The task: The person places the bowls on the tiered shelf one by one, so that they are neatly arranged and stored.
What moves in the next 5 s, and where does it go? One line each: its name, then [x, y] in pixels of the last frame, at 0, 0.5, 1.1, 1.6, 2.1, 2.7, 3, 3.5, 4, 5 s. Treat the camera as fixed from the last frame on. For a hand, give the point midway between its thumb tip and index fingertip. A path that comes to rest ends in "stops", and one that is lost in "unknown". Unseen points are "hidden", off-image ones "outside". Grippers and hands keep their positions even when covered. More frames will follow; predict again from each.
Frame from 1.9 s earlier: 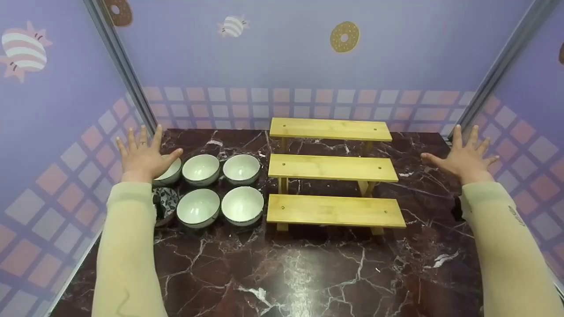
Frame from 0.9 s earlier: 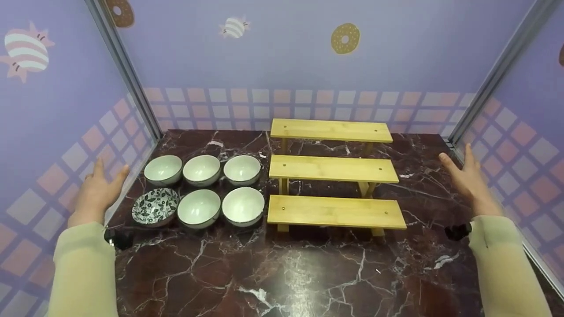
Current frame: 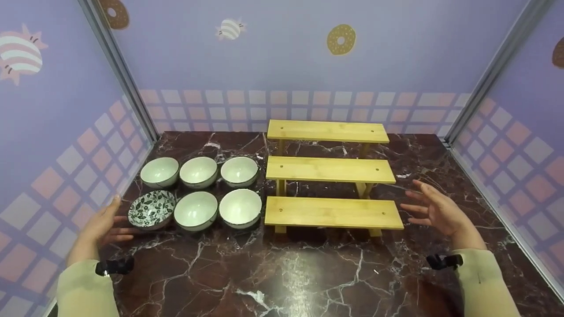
leaf-patterned bowl: [152, 210] [152, 210] [151, 210] [151, 211] [150, 211] [150, 203] [159, 192] [178, 176] [206, 161] [270, 137]
left hand: [115, 196] [131, 205] [132, 209] [132, 210] [129, 211] [128, 202] [138, 191] [157, 174] [185, 155] [250, 131]
right hand: [411, 179] [391, 196] [387, 204] stops

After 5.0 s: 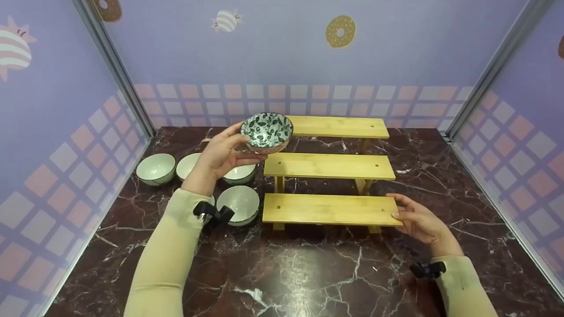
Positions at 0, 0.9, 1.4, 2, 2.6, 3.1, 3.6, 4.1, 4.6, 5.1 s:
leaf-patterned bowl: [267, 133] [318, 114] [334, 109] [345, 109] [346, 113] stops
left hand: [247, 127] [299, 107] [316, 103] [327, 105] [329, 106] [332, 105] [331, 105] [325, 110] [304, 116] [277, 129]

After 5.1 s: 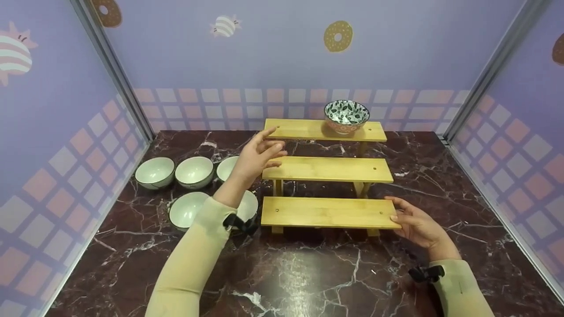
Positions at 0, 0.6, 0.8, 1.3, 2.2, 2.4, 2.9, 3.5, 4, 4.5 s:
left hand: [275, 133] [226, 149] [211, 157] [173, 176] [165, 192] [170, 197] [177, 204] stops

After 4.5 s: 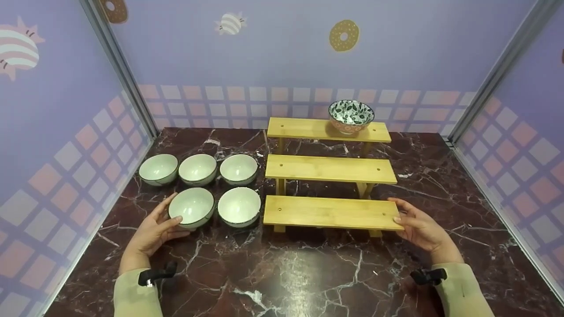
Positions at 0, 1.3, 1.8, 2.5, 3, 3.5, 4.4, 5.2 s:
white bowl with dark rim: [191, 208] [199, 183] [212, 165] [240, 138] [261, 121] [279, 114] [301, 113] [303, 114]
left hand: [178, 202] [185, 176] [197, 157] [224, 130] [245, 113] [264, 106] [288, 104] [291, 106]

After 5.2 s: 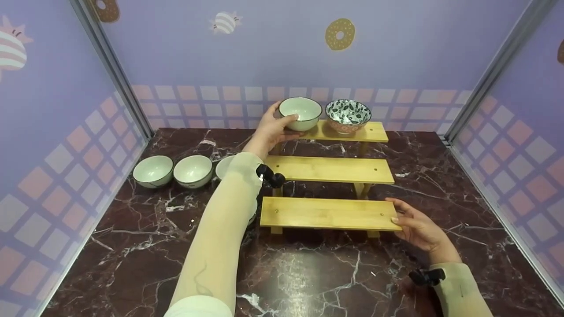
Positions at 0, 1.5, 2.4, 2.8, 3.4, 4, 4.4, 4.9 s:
white bowl with dotted rim: [252, 211] [252, 211] [252, 211] [252, 211] [252, 211] [252, 211] [233, 211] [232, 211]
left hand: [287, 106] [272, 119] [239, 148] [228, 159] [215, 178] [219, 194] [221, 197] [221, 199]

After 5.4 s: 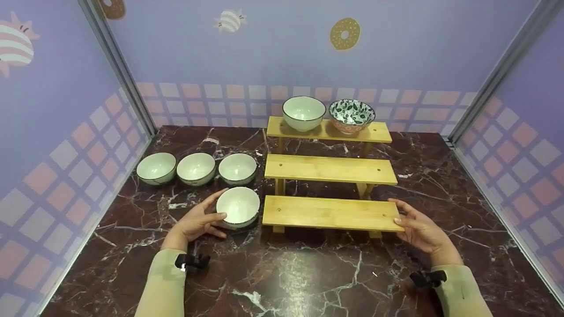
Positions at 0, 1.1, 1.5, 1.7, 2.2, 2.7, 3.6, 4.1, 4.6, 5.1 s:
white bowl with dotted rim: [238, 207] [233, 202] [235, 198] [235, 196] [243, 191] [256, 179] [292, 161] [312, 157] [334, 157] [348, 155]
left hand: [225, 198] [220, 194] [220, 190] [221, 188] [228, 181] [240, 171] [275, 151] [296, 147] [318, 147] [333, 145]

